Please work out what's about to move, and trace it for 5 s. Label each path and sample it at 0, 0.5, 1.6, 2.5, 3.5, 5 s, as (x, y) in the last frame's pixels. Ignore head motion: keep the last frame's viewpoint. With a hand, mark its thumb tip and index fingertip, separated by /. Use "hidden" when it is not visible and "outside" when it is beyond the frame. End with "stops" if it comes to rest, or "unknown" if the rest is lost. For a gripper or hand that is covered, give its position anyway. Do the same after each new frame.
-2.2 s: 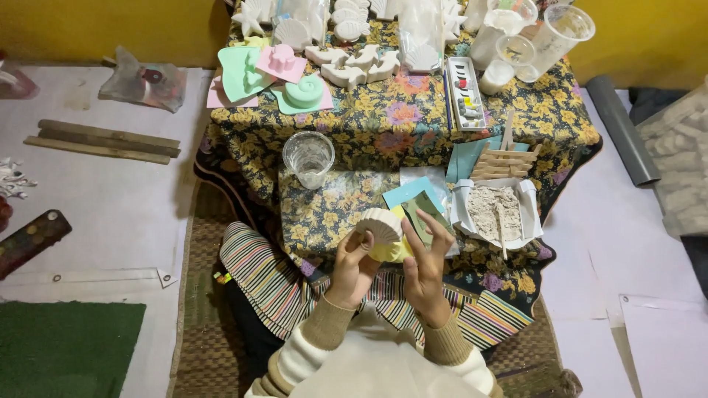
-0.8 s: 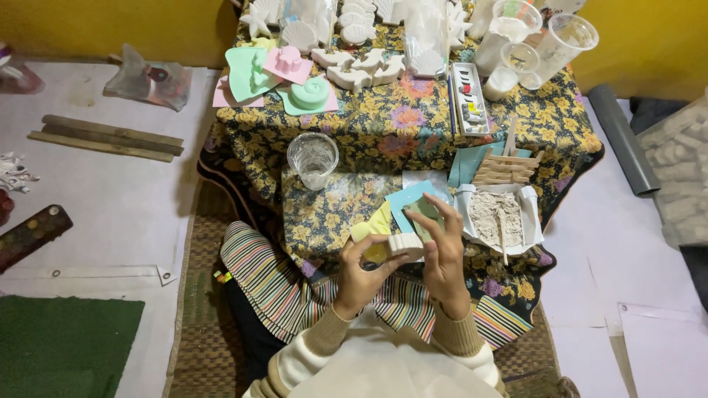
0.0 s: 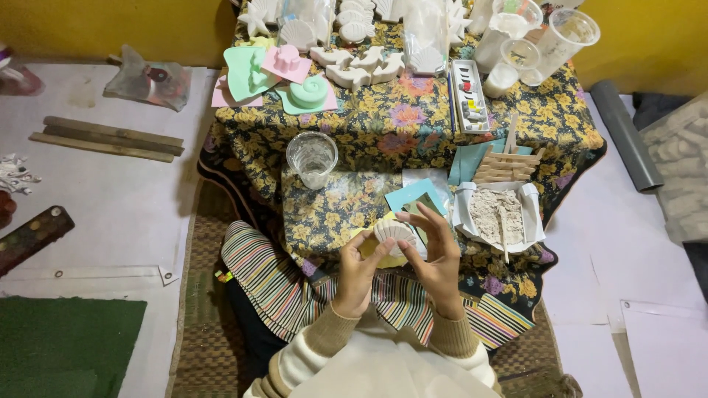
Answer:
left hand: (395, 237)/(390, 239) (405, 243)/(396, 243) (395, 240)/(393, 243) (406, 249)/(394, 246) (390, 239)/(389, 242) (399, 245)/(397, 241)
right hand: (397, 242)/(420, 199) (396, 237)/(409, 209) (427, 223)/(434, 201) (405, 242)/(418, 212) (391, 253)/(405, 215) (391, 257)/(404, 223)

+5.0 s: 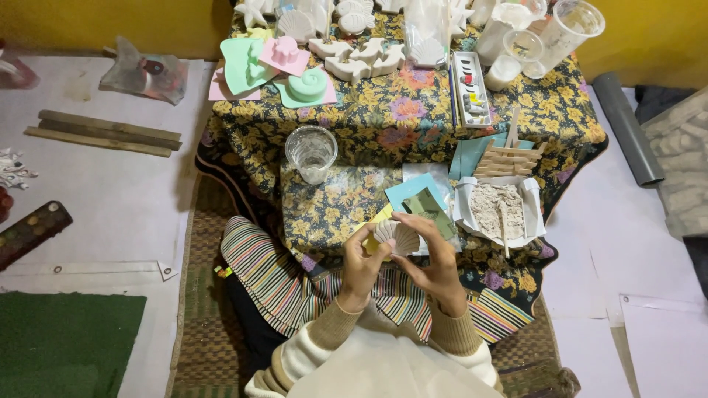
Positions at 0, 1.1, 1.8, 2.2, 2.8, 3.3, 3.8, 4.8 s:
white plaster scallop shell: (397, 237) (424, 225) (414, 225) (416, 217) (402, 229) (392, 222) (414, 139) (392, 3)
yellow silicone shell mold: (376, 223) (373, 213) (373, 214) (374, 215) (357, 220) stops
left hand: (397, 238)/(395, 235) (380, 215)/(366, 202) (372, 217)/(376, 198) (369, 216)/(368, 199) (405, 235)/(395, 216) (398, 230)/(386, 214) (353, 225)/(339, 203) (278, 299)/(270, 277)
right hand: (389, 251)/(402, 217) (413, 240)/(437, 203) (404, 239)/(421, 205) (404, 233)/(425, 195) (392, 246)/(414, 204) (391, 235)/(398, 203) (411, 160)/(426, 120) (387, 25)/outside

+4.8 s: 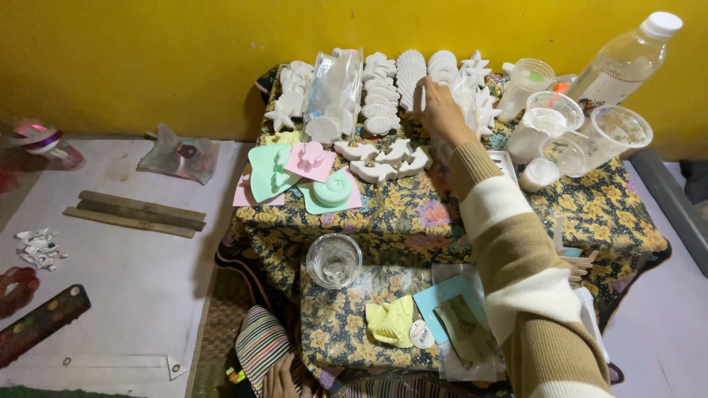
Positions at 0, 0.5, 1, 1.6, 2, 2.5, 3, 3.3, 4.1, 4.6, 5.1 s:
white plaster scallop shell: (419, 99) (413, 106) (412, 105) (415, 114) stops
yellow silicone shell mold: (391, 321) (391, 321) (391, 321) (391, 321) (391, 321) (391, 321) (406, 330) (402, 327) (413, 339) (427, 349) (399, 262)
left hand: (299, 383)/(292, 357) (294, 390)/(290, 358) (296, 384)/(291, 358) (300, 373)/(291, 348) (293, 367)/(286, 350) (293, 363)/(296, 359) (391, 330)/(377, 305) (390, 310)/(388, 289) (392, 314)/(386, 306) (402, 322)/(405, 308) (397, 263)/(388, 215)
right hand: (414, 116)/(418, 91) (420, 115)/(416, 96) (419, 122)/(415, 96) (452, 111)/(455, 105) (458, 208)/(464, 215) (384, 328)/(391, 299) (407, 320)/(407, 317) (429, 317)/(443, 291) (426, 321)/(434, 304) (438, 316)/(442, 315) (464, 327)/(480, 304)

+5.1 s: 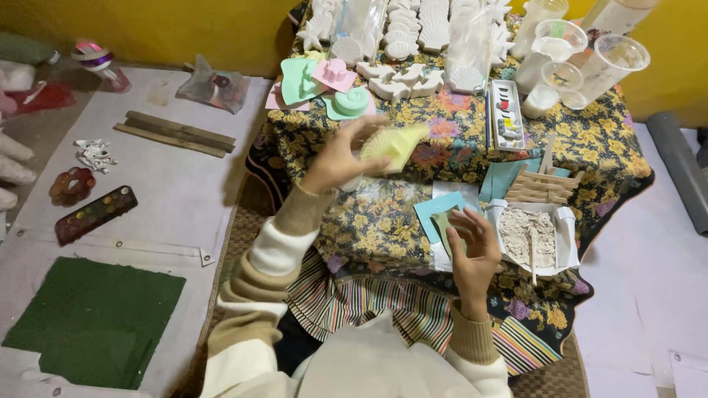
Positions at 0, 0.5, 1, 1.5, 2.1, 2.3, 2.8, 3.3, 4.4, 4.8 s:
yellow silicone shell mold: (393, 148) (323, 72) (321, 74) (307, 84) stops
olive green sandpaper piece: (448, 229) (456, 221) (456, 218) (450, 225) (461, 222) (548, 190) (499, 172) (498, 180) (522, 181) (519, 178)
left hand: (394, 163)/(390, 120) (330, 84)/(320, 57) (326, 92)/(319, 56) (382, 173)/(389, 171) (416, 241)/(421, 233) (406, 237)/(410, 233) (395, 244)/(400, 242) (394, 254)/(401, 251) (393, 257)/(399, 253) (398, 263)/(404, 259)
right hand: (449, 228)/(466, 206) (457, 238)/(465, 225) (446, 241)/(453, 230) (466, 227)/(469, 225) (476, 219)/(479, 217) (561, 193)/(568, 191) (512, 173)/(513, 170) (511, 180)/(514, 179) (515, 182)/(534, 179) (504, 180)/(535, 171)

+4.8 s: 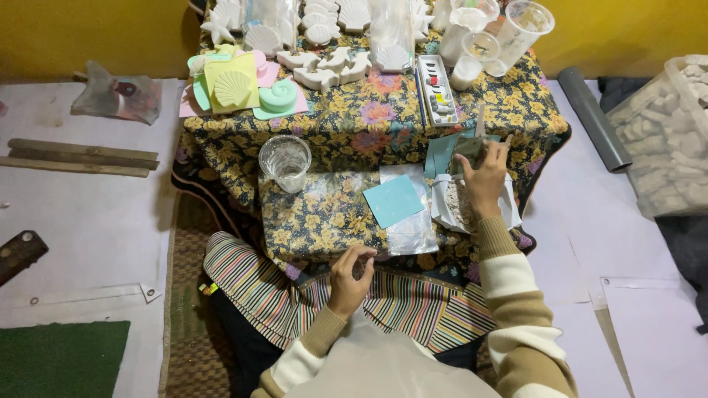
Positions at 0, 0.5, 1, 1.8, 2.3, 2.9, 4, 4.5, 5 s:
light blue sandpaper square: (393, 201) (393, 201) (381, 204) (392, 189) (468, 213) (466, 231) (435, 219) (409, 220) (434, 213)
clear plastic bag: (408, 221) (408, 221) (408, 221) (408, 221) (411, 210) (403, 206) (337, 236) (333, 237) (327, 238)
left hand: (370, 258)/(375, 253) (371, 257)/(375, 252) (366, 259)/(368, 252) (361, 259)/(363, 252) (396, 248)/(394, 244) (390, 227)/(393, 205) (313, 265)/(321, 237) (310, 265)/(316, 238) (305, 266)/(311, 239)
right hand: (456, 154)/(483, 142) (421, 202)/(422, 196) (397, 203)/(404, 192) (402, 189)/(397, 186) (467, 226)/(490, 219) (464, 245)/(481, 225) (430, 232)/(437, 225) (401, 237)/(409, 223) (430, 225)/(437, 215)

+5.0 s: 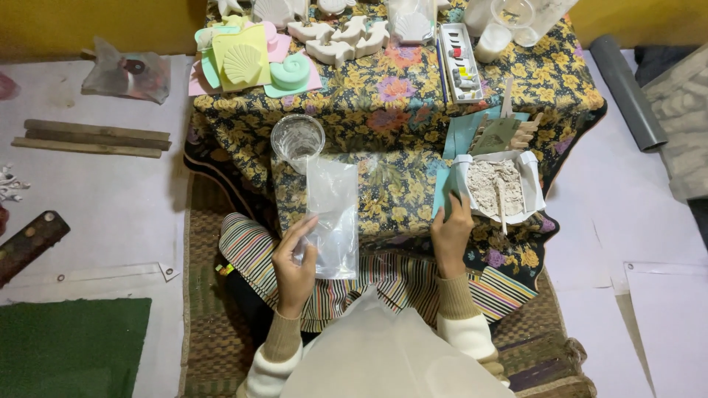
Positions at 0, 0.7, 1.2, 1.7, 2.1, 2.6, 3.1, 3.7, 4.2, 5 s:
light blue sandpaper square: (445, 192) (446, 197) (400, 201) (400, 204) (443, 203) (410, 194) (388, 177) (355, 221) (339, 219) (303, 236)
clear plastic bag: (333, 218) (344, 218) (341, 218) (342, 218) (337, 218) (325, 218) (317, 220) (302, 214) (288, 214) (261, 204)
left hand: (311, 245)/(317, 219) (319, 246)/(327, 218) (317, 245)/(324, 218) (318, 245)/(326, 219) (315, 244)/(321, 218) (305, 247)/(311, 220) (295, 251)/(302, 225) (281, 246)/(282, 223) (272, 247)/(269, 221) (251, 238)/(242, 213)
right hand: (441, 205)/(449, 194) (443, 212)/(451, 202) (395, 219)/(398, 206) (397, 222)/(401, 203) (438, 220)/(445, 205) (405, 213)/(411, 197) (388, 200)/(399, 169) (362, 220)/(356, 215) (354, 217)/(347, 212) (315, 232)/(307, 225)

